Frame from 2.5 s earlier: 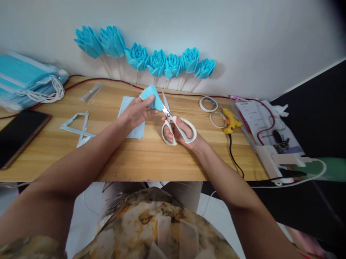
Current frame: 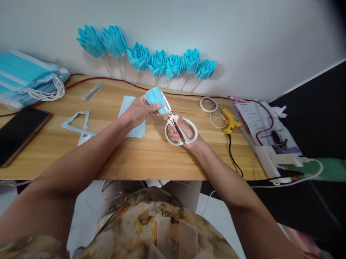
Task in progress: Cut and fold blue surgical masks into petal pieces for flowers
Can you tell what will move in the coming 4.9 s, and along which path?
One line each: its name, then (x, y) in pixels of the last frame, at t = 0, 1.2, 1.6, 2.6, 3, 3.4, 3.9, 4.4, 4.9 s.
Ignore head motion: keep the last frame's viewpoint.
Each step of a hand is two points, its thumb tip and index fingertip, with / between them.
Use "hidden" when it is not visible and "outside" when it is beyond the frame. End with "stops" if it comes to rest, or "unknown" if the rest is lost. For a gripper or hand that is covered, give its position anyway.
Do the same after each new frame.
white-handled scissors: (175, 122) (174, 121) (175, 121) (176, 121) (175, 121) (175, 121) (176, 121) (175, 121) (199, 106)
folded blue and white mask piece: (155, 99) (156, 100) (158, 104) (158, 103) (157, 103) (159, 107) stops
left hand: (165, 106)/(160, 104) (163, 98)/(160, 102) (167, 105)/(163, 110) (166, 103)/(163, 109) (164, 96)/(161, 106) (168, 103)/(164, 111) (168, 103)/(163, 110) (168, 103)/(163, 110) (162, 101)/(157, 109)
right hand: (179, 116)/(166, 120) (180, 113)/(163, 121) (179, 113)/(164, 120) (180, 115)/(167, 120) (182, 114)/(164, 120) (181, 112)/(166, 119) (180, 113)/(166, 119) (179, 115)/(166, 120) (190, 109)/(191, 101)

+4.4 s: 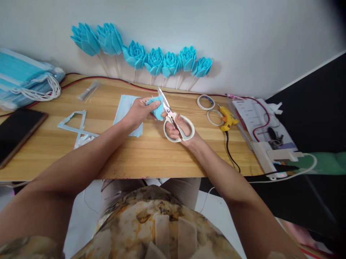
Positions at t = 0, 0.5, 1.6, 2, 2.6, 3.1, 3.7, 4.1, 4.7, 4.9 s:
white-handled scissors: (172, 119) (197, 104) (202, 113) stops
folded blue and white mask piece: (156, 106) (155, 106) (167, 109) (172, 110) (169, 113) (164, 114) (168, 119) (167, 114) (169, 117) (170, 116)
left hand: (165, 101)/(160, 108) (160, 99)/(155, 107) (169, 111)/(169, 108) (169, 109)/(164, 115) (169, 112)/(166, 111) (165, 108)/(162, 107) (172, 117)/(169, 115) (167, 108)/(163, 113) (172, 112)/(164, 119) (172, 116)/(165, 117)
right hand: (177, 113)/(164, 118) (188, 107)/(189, 99) (167, 112)/(169, 115) (172, 109)/(173, 115) (177, 104)/(168, 105) (175, 112)/(166, 104) (172, 111)/(174, 117) (174, 110)/(171, 112) (175, 110)/(175, 116) (177, 108)/(177, 116)

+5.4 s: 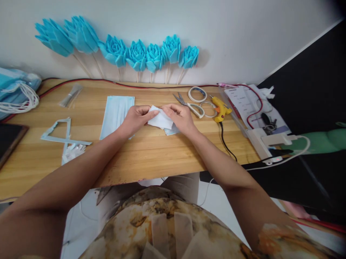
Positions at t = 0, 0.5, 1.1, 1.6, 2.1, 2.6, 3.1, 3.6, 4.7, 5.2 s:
folded blue and white mask piece: (160, 118) (160, 117) (158, 115) (158, 114) (162, 118) (179, 121) (173, 126) (164, 117) stops
left hand: (161, 113)/(153, 120) (163, 110)/(153, 120) (157, 105)/(155, 115) (156, 102)/(157, 116) (162, 114)/(159, 117) (166, 127)/(164, 132) (163, 124)/(162, 128) (164, 110)/(163, 119) (165, 115)/(161, 120) (160, 112)/(152, 122)
right hand: (163, 107)/(161, 113) (165, 107)/(162, 109) (162, 110)/(163, 114) (163, 109)/(162, 112) (163, 109)/(164, 110) (176, 110)/(177, 113) (173, 123)/(172, 122) (166, 112)/(167, 113) stops

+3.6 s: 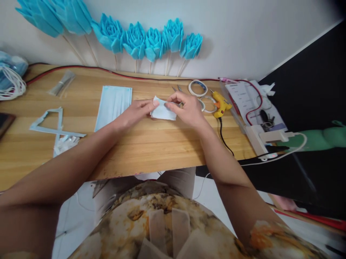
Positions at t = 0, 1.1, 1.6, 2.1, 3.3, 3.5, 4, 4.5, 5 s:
folded blue and white mask piece: (163, 110) (161, 111) (161, 110) (161, 111) (161, 110) (161, 110) (167, 111) (157, 108) (158, 108)
left hand: (163, 101)/(162, 112) (164, 107)/(160, 113) (159, 104)/(150, 115) (158, 100)/(154, 111) (160, 98)/(151, 115) (159, 95)/(152, 113) (154, 97)/(146, 111) (154, 100)/(151, 108) (158, 100)/(155, 107)
right hand: (165, 104)/(166, 106) (163, 105)/(163, 106) (163, 105)/(163, 105) (162, 105)/(164, 106) (163, 106)/(163, 105) (163, 105)/(164, 107) (171, 109)/(170, 105) (161, 107)/(161, 108) (162, 104)/(160, 101)

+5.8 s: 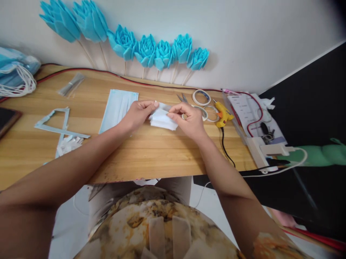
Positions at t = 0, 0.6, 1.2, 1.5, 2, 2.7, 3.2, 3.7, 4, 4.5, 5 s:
folded blue and white mask piece: (164, 117) (163, 117) (162, 105) (161, 112) (160, 112) (162, 116) (162, 117) (163, 117) (163, 117) (163, 118) (167, 109)
left hand: (161, 103)/(156, 113) (164, 114)/(166, 111) (167, 116)/(163, 90) (162, 119)/(163, 94) (160, 115)/(162, 95) (165, 115)/(161, 117) (169, 117)/(165, 118) (169, 116)/(164, 119) (169, 116)/(162, 120) (170, 116)/(164, 119) (163, 106)/(161, 109)
right hand: (168, 114)/(169, 116) (166, 115)/(165, 106) (162, 115)/(165, 109) (161, 118)/(161, 106) (165, 114)/(165, 104) (168, 112)/(168, 105) (165, 113)/(166, 110) (167, 111)/(168, 114) (168, 111)/(169, 112) (168, 110)/(168, 112) (182, 100)/(181, 101)

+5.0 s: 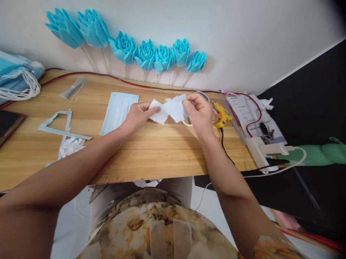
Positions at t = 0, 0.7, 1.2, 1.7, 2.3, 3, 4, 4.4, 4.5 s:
folded blue and white mask piece: (167, 111) (167, 119) (166, 119) (165, 112) (161, 111) (158, 111) (161, 113) stops
left hand: (163, 108)/(161, 111) (164, 108)/(166, 121) (169, 114)/(165, 121) (164, 109)/(164, 114) (161, 106)/(158, 110) (160, 103)/(159, 107) (159, 103)/(158, 108) stops
right hand: (181, 101)/(180, 102) (168, 112)/(167, 113) (167, 112)/(165, 108) (169, 110)/(169, 104) (170, 108)/(174, 104) (168, 109)/(171, 114) (169, 109)/(168, 112) (170, 107)/(171, 114) (170, 106)/(170, 112)

